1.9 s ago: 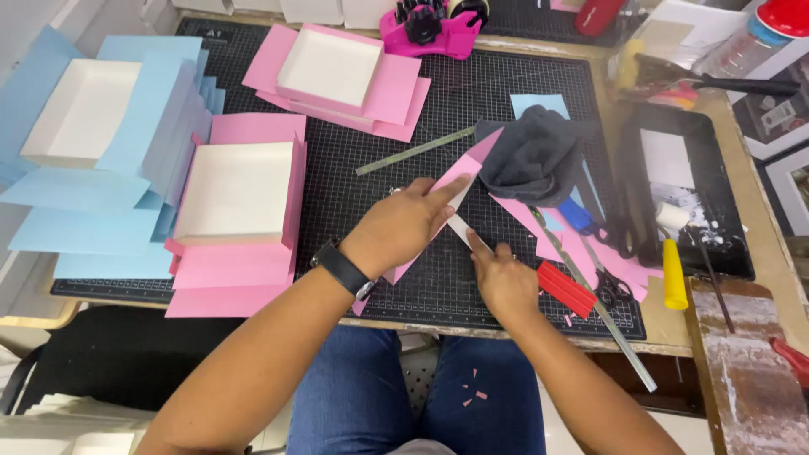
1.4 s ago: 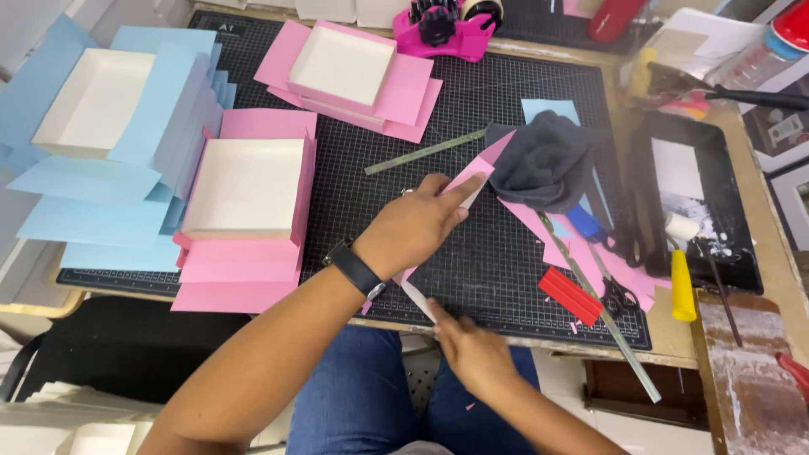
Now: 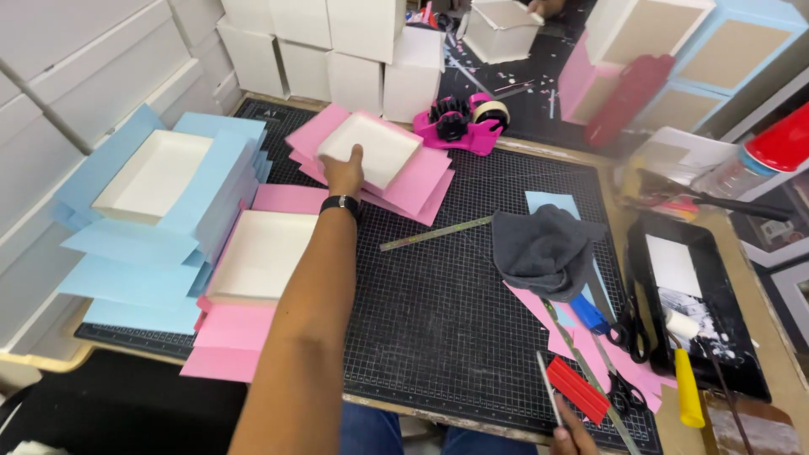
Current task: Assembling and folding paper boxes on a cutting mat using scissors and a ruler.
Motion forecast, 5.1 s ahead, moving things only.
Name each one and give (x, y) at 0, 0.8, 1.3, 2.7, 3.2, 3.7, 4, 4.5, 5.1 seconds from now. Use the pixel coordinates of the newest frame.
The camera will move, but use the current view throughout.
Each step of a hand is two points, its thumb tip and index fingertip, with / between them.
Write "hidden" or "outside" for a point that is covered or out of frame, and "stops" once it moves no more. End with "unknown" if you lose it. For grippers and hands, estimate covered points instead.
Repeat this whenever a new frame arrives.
white box tray with pink paper flaps: (369, 149) (344, 248) (428, 322) (491, 315) (513, 376) (477, 424) (475, 444) outside outside
white bone folder: (550, 389) (615, 342) (631, 356) (612, 374) stops
small black-handled scissors: (617, 382) (617, 382) (617, 382) (624, 390) (654, 437) (478, 406) (474, 403) (562, 380) (500, 430)
left hand: (359, 147)/(318, 153) (371, 297)/(369, 289) (405, 385)/(416, 373) (495, 361)/(499, 348) (475, 354)/(481, 345) (451, 382)/(455, 366) (455, 394)/(459, 378) outside/(449, 444) (484, 433)/(503, 420)
right hand: (564, 426)/(566, 395) (612, 367)/(628, 342) (644, 393)/(648, 375) (624, 397)/(633, 387) (638, 449)/(656, 449) (465, 436)/(505, 415) (465, 431)/(502, 419) (522, 396)/(540, 366) outside/(485, 408)

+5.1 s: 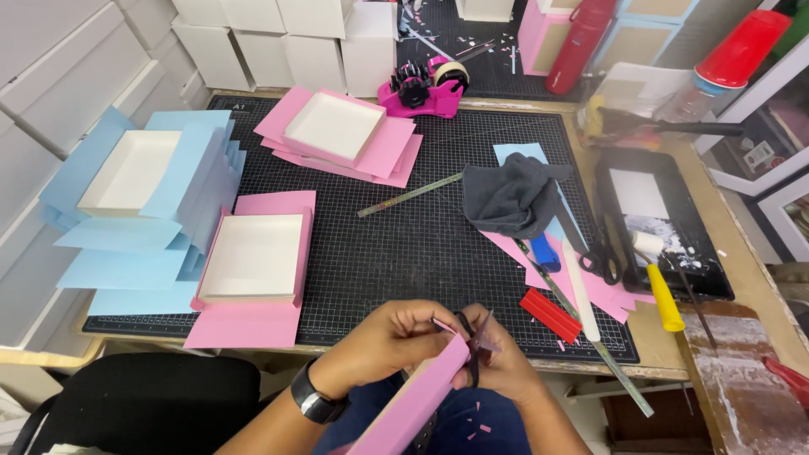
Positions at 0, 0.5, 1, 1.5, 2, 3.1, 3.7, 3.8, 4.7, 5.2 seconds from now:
white box tray with pink paper flaps: (415, 398) (386, 400) (391, 391) (390, 397) (463, 341) (404, 350) (403, 355) (402, 354) (384, 404) (381, 388)
small black-handled scissors: (473, 344) (479, 344) (438, 357) (441, 357) (537, 311) (442, 342) (441, 338) (440, 338) (459, 350) (460, 361)
left hand: (452, 340)/(468, 327) (436, 347)/(453, 350) (416, 331)/(428, 336) (420, 336)/(429, 345) (435, 445)/(468, 431) (420, 316)/(429, 310) (423, 327)/(424, 327) (422, 330)/(424, 331) (433, 349)/(452, 343) (412, 333)/(424, 340)
right hand: (454, 379)/(463, 334) (449, 369)/(461, 320) (418, 393)/(455, 374) (431, 383)/(460, 380) (471, 433)/(477, 411) (419, 376)/(467, 361) (418, 367)/(466, 363) (421, 364)/(467, 367) (440, 384)/(448, 337) (428, 391)/(473, 371)

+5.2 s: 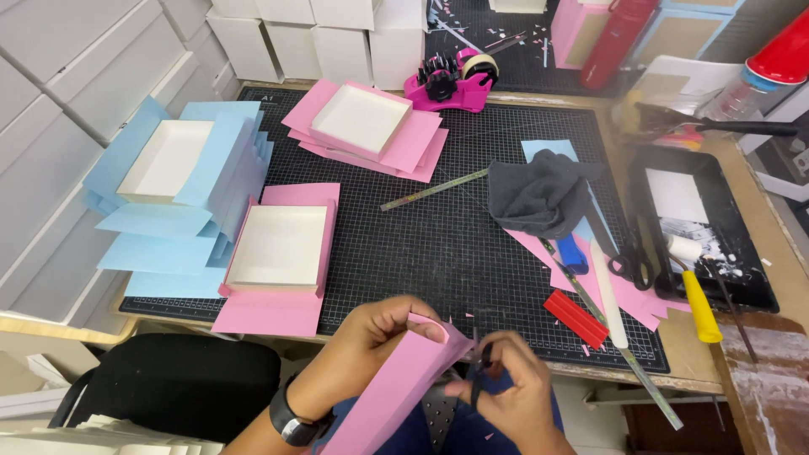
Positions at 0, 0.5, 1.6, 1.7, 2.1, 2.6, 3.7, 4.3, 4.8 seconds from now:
white box tray with pink paper flaps: (398, 385) (407, 390) (411, 276) (410, 268) (415, 263) stops
small black-handled scissors: (478, 363) (458, 360) (565, 277) (573, 296) stops
thin dark glue brush: (734, 315) (734, 315) (734, 315) (734, 315) (738, 306) (799, 243) (548, 317) (532, 322) (547, 264)
left hand: (431, 332)/(443, 340) (439, 340)/(452, 344) (474, 284)/(496, 249) (476, 274)/(492, 240) (484, 271)/(470, 225) (424, 361)/(455, 291) (441, 323)/(457, 299) (443, 325)/(462, 271) (481, 298)/(463, 261)
right hand: (444, 390)/(491, 373) (428, 392)/(475, 379) (570, 309)/(569, 299) (610, 289)/(606, 282) (744, 332)/(755, 321) (781, 233)/(758, 251) (550, 306)/(541, 313) (530, 307)/(519, 320) (546, 251)/(535, 260)

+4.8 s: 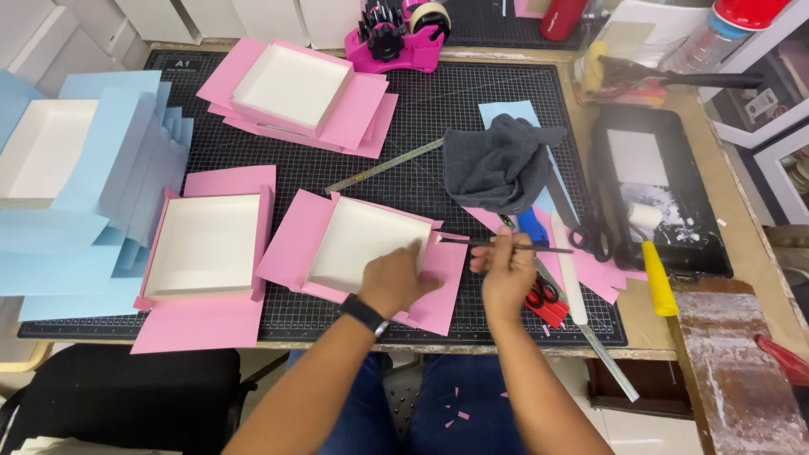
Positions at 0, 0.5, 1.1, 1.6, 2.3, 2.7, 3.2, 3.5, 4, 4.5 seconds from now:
white box tray with pink paper flaps: (368, 250) (368, 253) (369, 261) (366, 258) (374, 264) (373, 262) (373, 270) stops
thin dark glue brush: (506, 245) (501, 237) (748, 235) (712, 209) (505, 306) (500, 313) (514, 297) (507, 250) (510, 242) (524, 242)
left hand: (439, 284)/(418, 244) (432, 285)/(419, 242) (377, 330)/(406, 298) (430, 273)/(403, 248) (412, 329)/(409, 311) (419, 324)/(416, 310) (415, 348)/(404, 317) (433, 278)/(417, 239) stops
right hand: (505, 231)/(493, 241) (500, 221)/(488, 233) (753, 215)/(725, 215) (701, 194)/(696, 213) (501, 291)/(488, 304) (504, 297)/(490, 311) (527, 282)/(508, 291) (503, 236)/(488, 247) (509, 228)/(493, 238) (541, 230)/(518, 236)

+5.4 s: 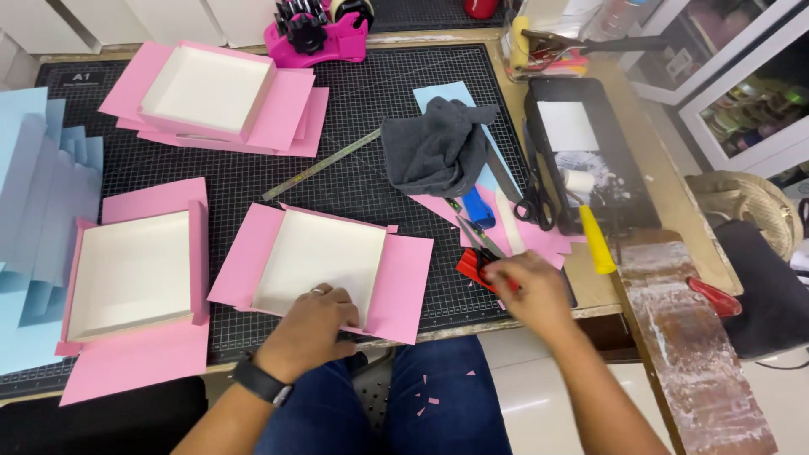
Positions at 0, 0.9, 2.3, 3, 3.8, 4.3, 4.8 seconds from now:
red plastic scraper: (480, 269) (401, 336) (386, 292) (382, 231) (364, 217) stops
left hand: (352, 345)/(354, 329) (374, 311)/(361, 307) (372, 274)/(367, 315) (373, 223)/(378, 229) (363, 259)/(367, 230) (365, 258)/(363, 221) (364, 258)/(362, 223)
right hand: (503, 271)/(500, 262) (422, 305)/(429, 297) (401, 269)/(409, 260) (401, 226)/(409, 222) (393, 215)/(400, 203) (378, 227)/(386, 220) (379, 222)/(383, 211)

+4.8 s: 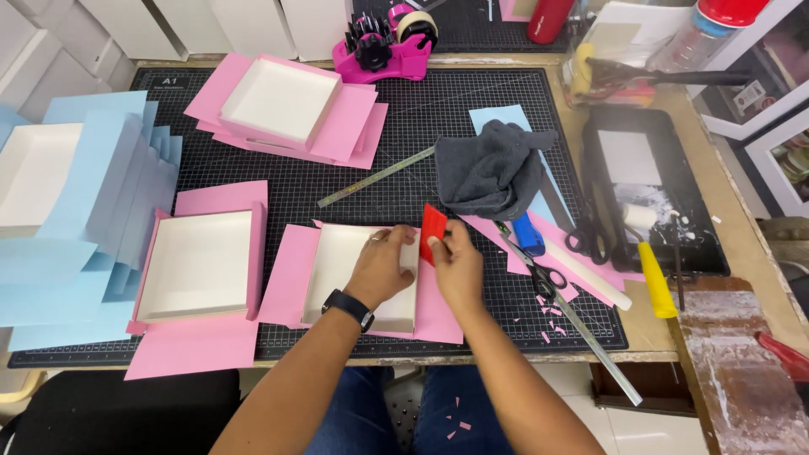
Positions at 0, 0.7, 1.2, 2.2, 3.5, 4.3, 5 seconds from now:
white box tray with pink paper flaps: (362, 278) (361, 276) (366, 277) (364, 274) (371, 261) (370, 265) (368, 270)
red plastic scraper: (434, 234) (429, 235) (432, 234) (441, 224) (442, 271) (446, 277) (445, 279)
left hand: (410, 273)/(411, 239) (411, 273)/(417, 241) (411, 273)/(417, 241) (408, 269)/(421, 244) (388, 320)/(404, 307) (408, 294)/(390, 302) (422, 320)/(425, 259)
right hand: (429, 240)/(435, 229) (428, 230)/(433, 224) (430, 229)/(435, 222) (441, 218)/(447, 211) (441, 263)/(443, 255) (448, 271)/(450, 265) (445, 272)/(449, 266)

